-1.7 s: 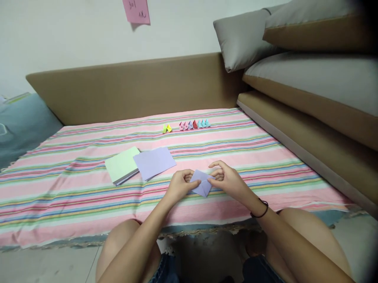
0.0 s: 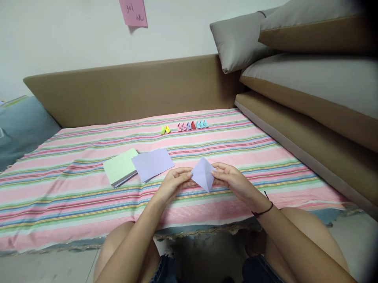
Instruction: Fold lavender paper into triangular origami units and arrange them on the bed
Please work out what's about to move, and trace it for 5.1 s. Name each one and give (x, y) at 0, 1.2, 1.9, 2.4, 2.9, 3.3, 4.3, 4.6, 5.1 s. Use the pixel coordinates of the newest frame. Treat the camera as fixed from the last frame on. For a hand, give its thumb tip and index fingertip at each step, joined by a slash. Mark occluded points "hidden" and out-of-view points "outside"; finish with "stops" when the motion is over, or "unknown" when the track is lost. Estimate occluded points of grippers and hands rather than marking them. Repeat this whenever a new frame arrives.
folded lavender paper: (203, 175) (204, 181) (205, 180) (202, 179) (199, 181) (198, 179) (198, 189) stops
left hand: (193, 173)/(196, 172) (197, 174)/(197, 166) (202, 181)/(202, 172) (201, 180)/(201, 169) (205, 185)/(202, 173) (206, 185)/(195, 171) (200, 174)/(195, 184) (200, 176)/(199, 174) (199, 175)/(197, 176)
right hand: (210, 172)/(207, 169) (210, 174)/(212, 173) (207, 176)/(206, 166) (212, 180)/(208, 179) (208, 177)/(212, 178) (207, 177)/(212, 180) (205, 182)/(211, 183) (205, 182)/(211, 183) (204, 181)/(206, 179)

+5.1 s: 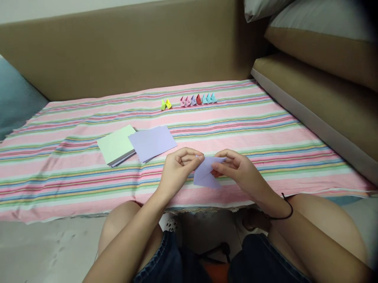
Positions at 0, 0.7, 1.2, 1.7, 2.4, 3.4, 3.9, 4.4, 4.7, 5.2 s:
folded lavender paper: (207, 171) (207, 171) (208, 172) (208, 171) (215, 161) (216, 172) (218, 179) (224, 175) (220, 171) (216, 161)
left hand: (206, 157)/(203, 158) (205, 157)/(203, 157) (206, 158)/(203, 158) (205, 156)/(203, 158) (207, 159)/(202, 160) (212, 172)/(212, 171) (209, 179)/(216, 180) (203, 165)/(204, 165) (216, 171)/(216, 172) (209, 161)/(207, 162)
right hand: (212, 165)/(214, 162) (211, 164)/(213, 173) (215, 158)/(214, 173) (220, 156)/(218, 171) (217, 159)/(219, 162) (213, 172)/(218, 178) (216, 178)/(223, 185) (222, 173)/(226, 178) (218, 170)/(218, 173) (222, 164)/(221, 165)

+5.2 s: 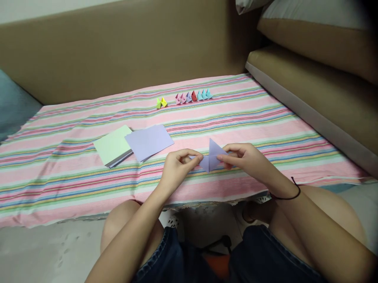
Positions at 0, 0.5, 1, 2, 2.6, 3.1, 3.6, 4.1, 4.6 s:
folded lavender paper: (211, 157) (210, 153) (205, 151) (203, 158) (204, 161) stops
left hand: (204, 157)/(203, 158) (205, 158)/(204, 155) (204, 160)/(206, 151) (207, 158)/(204, 151) (204, 155)/(207, 160) (201, 153)/(202, 164) (200, 153)/(201, 166) (205, 156)/(206, 164) (203, 154)/(202, 159)
right hand: (217, 159)/(216, 161) (220, 158)/(216, 154) (216, 156)/(218, 156) (212, 160)/(218, 159) (212, 161)/(217, 155) (209, 161)/(213, 157) (204, 165)/(207, 172) (205, 162)/(208, 169) (208, 157)/(211, 165)

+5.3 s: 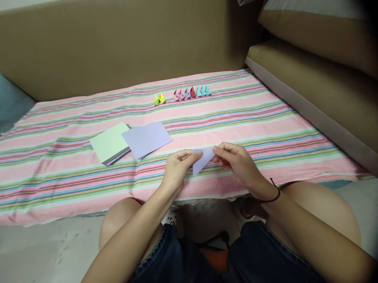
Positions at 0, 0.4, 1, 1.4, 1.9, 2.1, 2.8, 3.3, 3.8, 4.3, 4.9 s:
folded lavender paper: (203, 159) (202, 159) (201, 157) (204, 157) (210, 167) (215, 161) (211, 165) (212, 157) (211, 160) (204, 159) (203, 162)
left hand: (203, 152)/(202, 156) (202, 152)/(201, 156) (200, 150)/(197, 156) (209, 158)/(205, 156) (203, 164)/(206, 166) (191, 157)/(194, 160) (205, 160)/(205, 162) (200, 149)/(201, 155) (215, 170)/(209, 168) (204, 156)/(203, 154) (203, 152)/(200, 154)
right hand: (213, 147)/(217, 160) (214, 146)/(219, 156) (204, 157)/(205, 161) (209, 154)/(209, 156) (210, 162)/(209, 166) (217, 157)/(217, 160) (211, 158)/(209, 162) (214, 151)/(213, 153) (210, 154)/(209, 156) (213, 149)/(215, 150) (205, 165)/(204, 164)

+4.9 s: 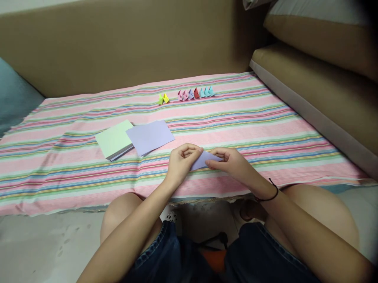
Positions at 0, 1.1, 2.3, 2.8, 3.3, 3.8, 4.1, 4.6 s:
folded lavender paper: (204, 160) (203, 160) (210, 153) (214, 153) (213, 153) (208, 153) stops
left hand: (205, 150)/(202, 153) (202, 151)/(201, 152) (203, 154)/(201, 150) (206, 153)/(204, 149) (205, 146)/(212, 154) (218, 165)/(209, 147) (202, 157)/(202, 142) (201, 157)/(206, 138)
right hand: (206, 163)/(206, 162) (205, 161)/(206, 161) (213, 153)/(207, 152) (211, 157)/(208, 150) (221, 154)/(211, 148) (218, 153)/(209, 148) stops

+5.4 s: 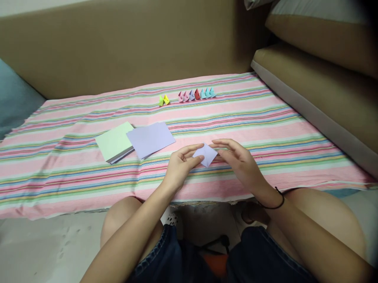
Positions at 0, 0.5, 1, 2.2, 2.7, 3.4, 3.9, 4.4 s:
folded lavender paper: (206, 155) (208, 157) (209, 162) (212, 167) (213, 167) (214, 164) (210, 157) (210, 165)
left hand: (206, 157)/(204, 145) (208, 157)/(210, 153) (211, 158)/(212, 160) (214, 161)/(212, 166) (220, 170)/(214, 167) (220, 174)/(216, 170) (212, 159)/(212, 160) (211, 167)/(210, 166)
right hand: (217, 152)/(211, 145) (214, 156)/(214, 150) (213, 156)/(210, 158) (214, 154)/(213, 162) (214, 153)/(214, 159) (214, 151)/(215, 157) (217, 149)/(216, 151) (212, 161)/(211, 162)

